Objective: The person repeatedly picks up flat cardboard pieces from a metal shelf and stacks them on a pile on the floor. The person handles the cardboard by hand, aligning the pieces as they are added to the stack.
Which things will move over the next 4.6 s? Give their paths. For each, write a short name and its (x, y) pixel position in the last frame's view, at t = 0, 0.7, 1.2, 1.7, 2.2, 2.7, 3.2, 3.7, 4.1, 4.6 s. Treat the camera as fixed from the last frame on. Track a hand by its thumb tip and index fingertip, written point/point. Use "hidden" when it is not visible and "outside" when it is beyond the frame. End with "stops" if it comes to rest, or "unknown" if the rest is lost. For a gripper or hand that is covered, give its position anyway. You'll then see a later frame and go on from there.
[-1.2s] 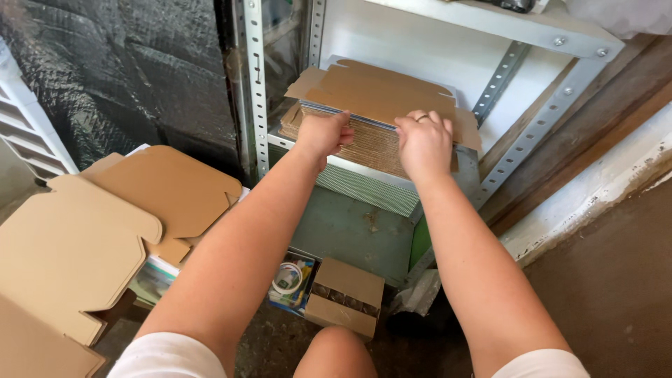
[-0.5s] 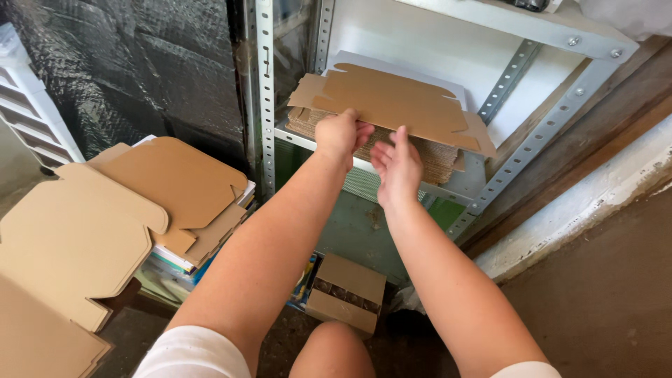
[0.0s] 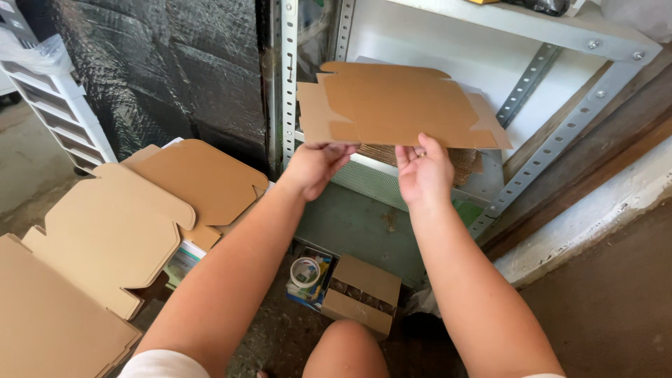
flat brown die-cut cardboard piece: (399, 107) (267, 181) (161, 217) outside outside (63, 285) (76, 284) (81, 280) (67, 285) outside
stack of flat brown cardboard pieces: (79, 268) (79, 268) (79, 268) (79, 268) (79, 268) hidden hidden hidden hidden outside
left hand: (341, 149)/(346, 140) (216, 167)/(233, 156) (95, 222)/(105, 216) outside outside outside outside outside (7, 361)/outside outside
right hand: (420, 134)/(429, 140) (326, 169)/(326, 169) (172, 216)/(178, 192) outside (117, 200)/(119, 172) (169, 218)/(173, 194) (182, 220)/(191, 195) (183, 219)/(194, 195) (140, 213)/(146, 176) outside

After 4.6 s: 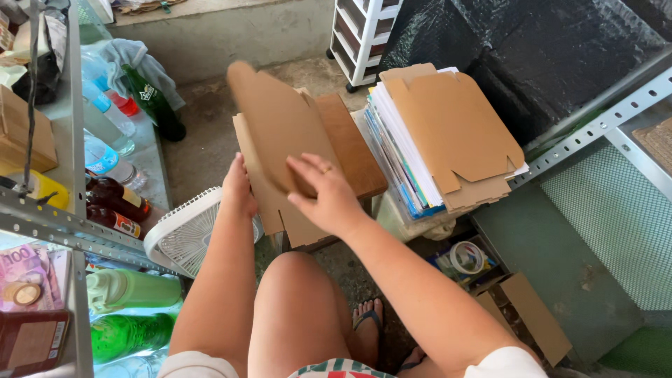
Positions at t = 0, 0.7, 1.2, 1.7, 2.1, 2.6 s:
flat brown die-cut cardboard piece: (286, 142) (285, 170) (288, 179) (312, 158) (431, 111) (452, 119)
stack of flat brown cardboard pieces: (294, 223) (307, 228) (320, 242) (377, 233) (518, 182) (511, 159)
left hand: (240, 149)/(256, 155) (263, 185)/(251, 183) (259, 202)/(252, 191) (277, 185)/(267, 167) (419, 136)/(399, 120) (447, 126)/(425, 110)
right hand: (291, 197)/(288, 159) (337, 201)/(353, 183) (349, 235)/(357, 199) (384, 219)/(396, 181) (501, 185)/(512, 172) (516, 168)/(527, 165)

